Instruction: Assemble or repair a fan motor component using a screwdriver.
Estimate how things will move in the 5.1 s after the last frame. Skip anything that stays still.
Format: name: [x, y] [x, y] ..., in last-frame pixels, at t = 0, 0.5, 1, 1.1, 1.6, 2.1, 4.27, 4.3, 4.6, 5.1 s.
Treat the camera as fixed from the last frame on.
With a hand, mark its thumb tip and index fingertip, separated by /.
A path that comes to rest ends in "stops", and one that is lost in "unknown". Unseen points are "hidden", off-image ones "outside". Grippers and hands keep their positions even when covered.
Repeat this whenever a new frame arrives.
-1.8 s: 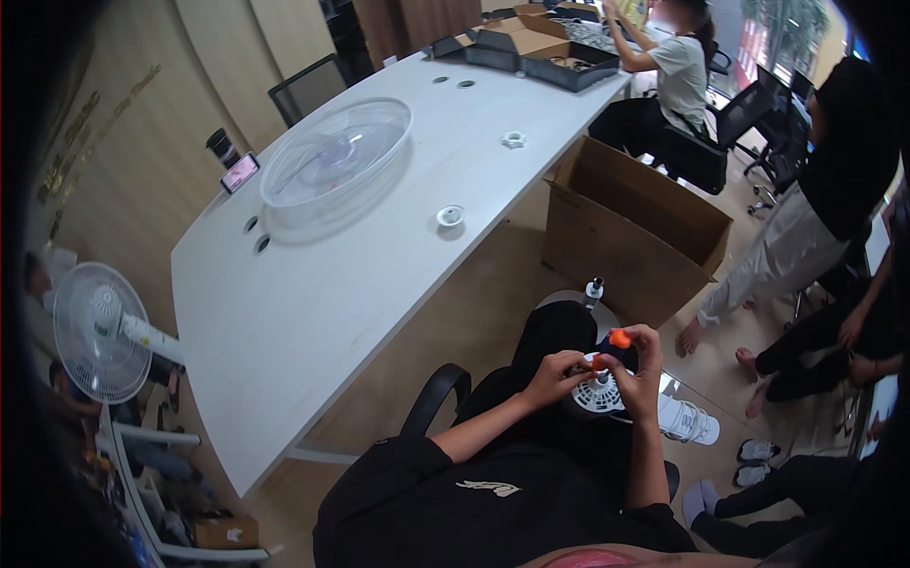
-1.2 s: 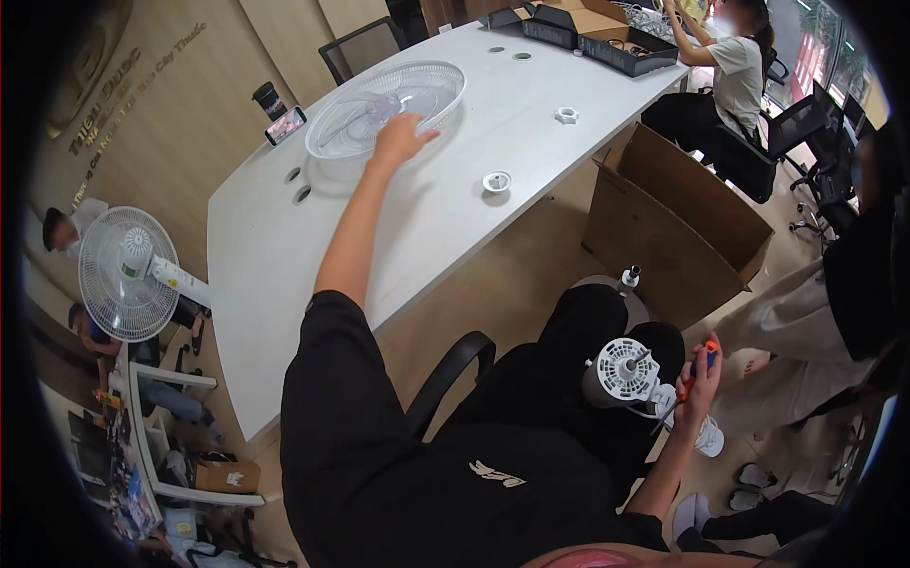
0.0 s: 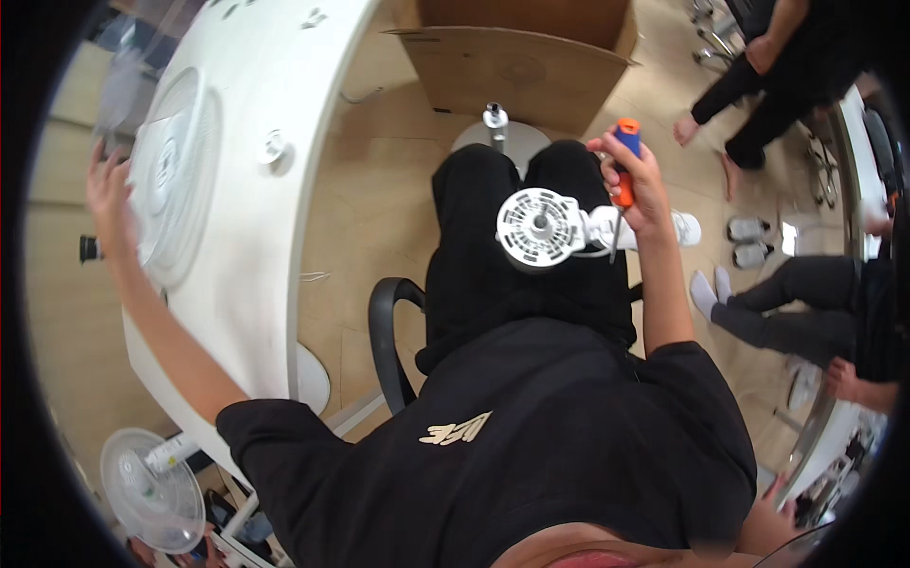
orange and blue screwdriver: [624, 182] [644, 180] [639, 183] [641, 183] [633, 186] [646, 180] [639, 161] [634, 150] [591, 19] outside
clear plastic fan blade: [131, 78] [510, 148] [478, 147] [512, 125] [498, 129] [513, 114] [509, 94] [498, 86] [431, 12] outside
white rear fan grille with perforated hub: [168, 163] [168, 163] [168, 163] [168, 163] [161, 166] [157, 177] [187, 171] [187, 171] [188, 172] [157, 191]
white front fan grille with solid cap: [179, 170] [179, 170] [179, 170] [179, 170] [179, 170] [122, 237] [162, 181] [162, 181] [161, 184] [111, 232]
left hand: [118, 158]/[102, 145] [450, 222]/[434, 128] [426, 210]/[410, 127] [365, 188]/[365, 136] [189, 197]/[189, 197] [199, 175]/[197, 179] [195, 146]/[186, 162] [196, 146]/[187, 162] [197, 151]/[188, 167] [215, 161]/[217, 157]
right hand: [610, 137]/[604, 134] [685, 125]/[644, 122] [643, 154]/[629, 124] [644, 153]/[632, 121] [639, 156]/[626, 126] [654, 146]/[641, 120] [641, 127]/[626, 106] [635, 115]/[620, 94] outside outside

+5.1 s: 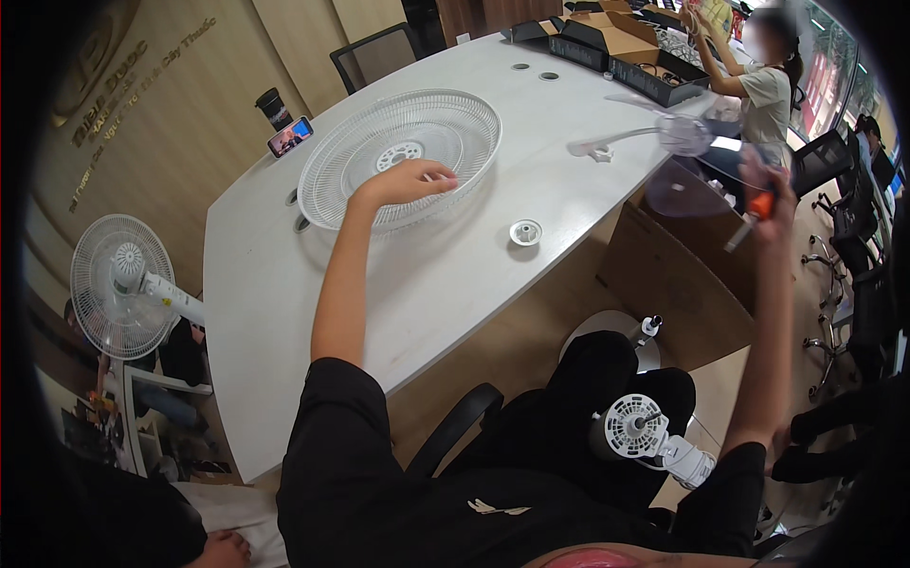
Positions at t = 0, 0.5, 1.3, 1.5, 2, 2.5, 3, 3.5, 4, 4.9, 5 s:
orange and blue screwdriver: [761, 206] [665, 169] [633, 183] [553, 149] [517, 192] [511, 198] stops
clear plastic fan blade: [681, 135] [601, 127] [567, 130] stops
white rear fan grille with perforated hub: [400, 156] [386, 163] [377, 165] [380, 164] [376, 165] [379, 165] [403, 162] [408, 166] [397, 169] [491, 232] [588, 340]
white front fan grille with solid cap: [402, 165] [389, 170] [381, 172] [384, 171] [381, 172] [381, 173] [400, 168] [403, 171] [389, 175] [482, 239] [591, 323]
left hand: [454, 185]/[450, 179] [478, 201]/[473, 194] [446, 220]/[446, 208] [457, 202]/[450, 206] [453, 202]/[453, 204] [427, 185]/[420, 188] [324, 186]/[333, 184] [316, 194]/[332, 188] [289, 176]/[314, 177] [329, 107]/[375, 107] [428, 112]/[494, 132]
right hand: [766, 168]/[766, 162] [666, 143]/[661, 138] [654, 149]/[652, 152] [538, 135]/[552, 112] [506, 195]/[511, 170] [458, 171]/[458, 160] [395, 189]/[411, 163] [390, 176]/[416, 163] [382, 174]/[409, 164] [481, 260]/[514, 220] [566, 354]/[599, 314]

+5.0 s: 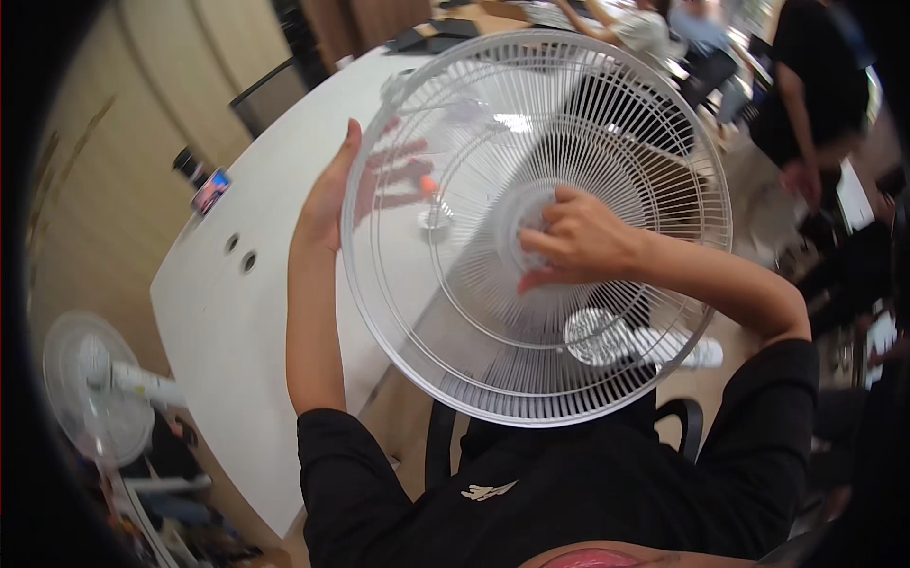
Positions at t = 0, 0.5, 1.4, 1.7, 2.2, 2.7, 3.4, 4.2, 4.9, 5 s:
white rear fan grille with perforated hub: [537, 230] [679, 233] [623, 202] [628, 201] [628, 201] [622, 193] [638, 198] [618, 193] [643, 207] [651, 234]
white front fan grille with solid cap: [535, 234] [683, 234] [626, 194] [630, 194] [629, 195] [628, 196] [636, 198] stops
left hand: [351, 117]/[404, 125] [579, 162]/[585, 147] [573, 214]/[553, 204] [560, 203]/[556, 205] [554, 195]/[561, 195] [564, 199]/[562, 201] [579, 197]/[573, 195] [567, 177]/[559, 167] [551, 233]/[533, 209] [550, 269]/[532, 241]
right hand: [524, 288]/[538, 245] [669, 254]/[678, 233] [609, 198]/[615, 198] [568, 218]/[570, 215] [565, 214]/[571, 216] [568, 196]/[577, 197] [667, 237]/[683, 236] [649, 239]/[681, 249] [724, 237]/[715, 229] [735, 260]/[726, 246]

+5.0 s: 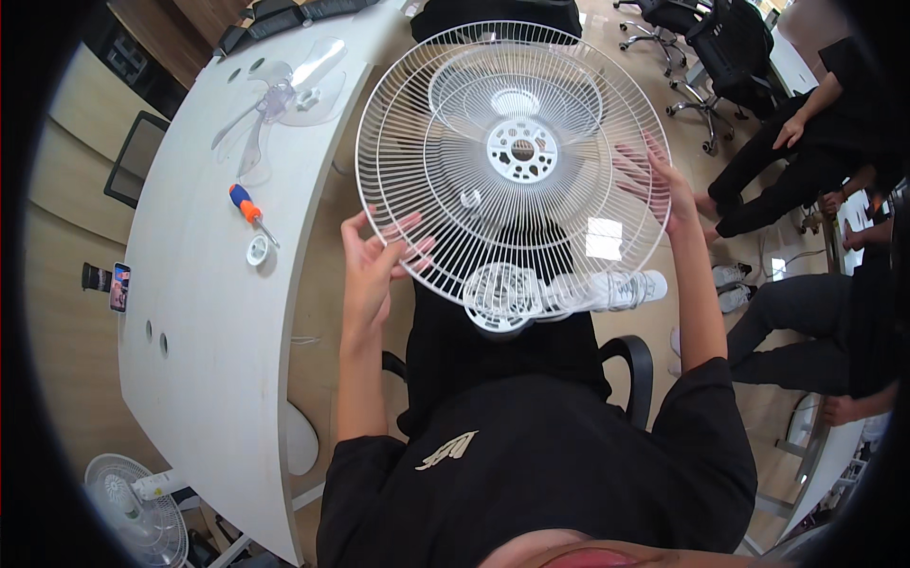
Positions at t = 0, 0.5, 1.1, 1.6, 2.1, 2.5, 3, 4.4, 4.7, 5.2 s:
white rear fan grille with perforated hub: [522, 151] [508, 271] [498, 278] [500, 293] [501, 300] [501, 299] [500, 304] [500, 310] stops
left hand: [402, 240]/[377, 212] [342, 291]/[345, 258] [338, 291]/[330, 259] [378, 301]/[351, 271] [488, 335]/[492, 271] [486, 332]/[492, 272] [476, 334]/[497, 274] [477, 345]/[503, 277] [485, 346]/[494, 279] [495, 322]/[498, 306]
right hand: [651, 151]/[636, 135] [643, 243]/[628, 216] [632, 231]/[612, 212] [621, 239]/[603, 226] [618, 238]/[599, 230] [558, 300]/[538, 246] [534, 343]/[510, 283] [533, 349]/[509, 283] [541, 346]/[504, 287] [528, 345]/[497, 288]

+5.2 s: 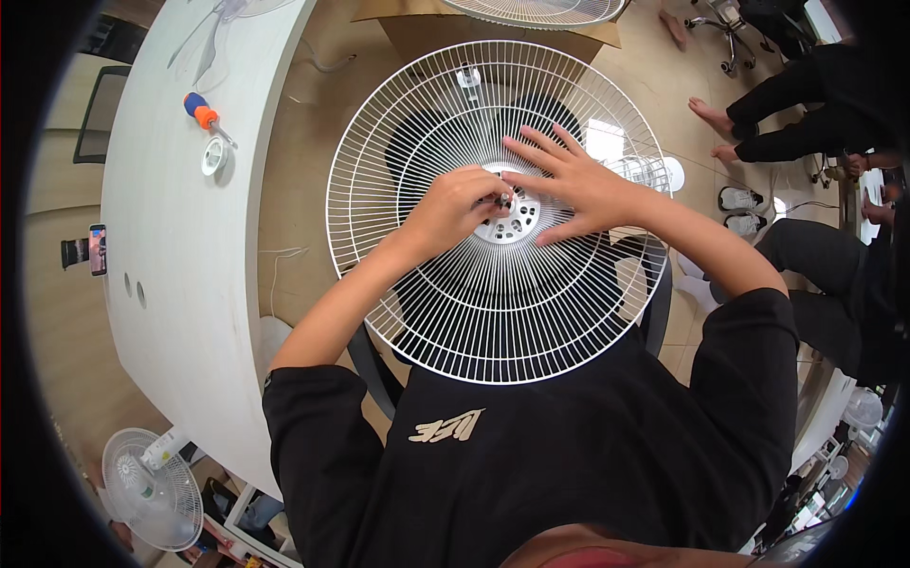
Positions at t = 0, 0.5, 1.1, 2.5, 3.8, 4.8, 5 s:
left hand: [502, 217]/[506, 198] [487, 217]/[484, 202] [485, 250]/[489, 144] [459, 227]/[499, 142] [489, 249]/[487, 152] [495, 249]/[481, 154] [503, 250]/[467, 156]
right hand: [540, 246]/[505, 177] [531, 243]/[485, 178] [524, 251]/[509, 164] [520, 258]/[505, 176] [533, 246]/[494, 171] [534, 240]/[494, 163] [542, 238]/[487, 167]

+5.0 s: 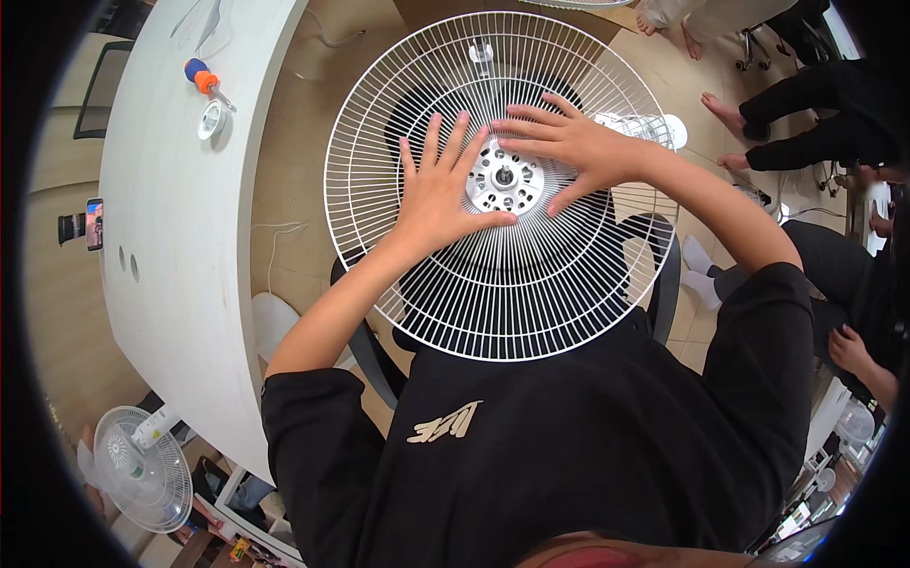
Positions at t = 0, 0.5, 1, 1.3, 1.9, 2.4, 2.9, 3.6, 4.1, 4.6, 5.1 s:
left hand: [512, 230]/[479, 130] [508, 247]/[477, 136] [508, 243]/[475, 135] [501, 241]/[480, 131] [499, 242]/[482, 132] [481, 237]/[494, 126] [479, 238]/[500, 128] [487, 203]/[496, 145] [482, 240]/[497, 151] [479, 239]/[495, 148] [482, 236]/[491, 136]
right hand: [554, 219]/[500, 143] [549, 217]/[494, 139] [540, 213]/[490, 138] [538, 209]/[496, 137] [536, 212]/[499, 138] [529, 211]/[508, 134] [527, 217]/[514, 138] [531, 214]/[502, 136] [532, 215]/[494, 139] [530, 216]/[493, 138] [544, 204]/[500, 139]

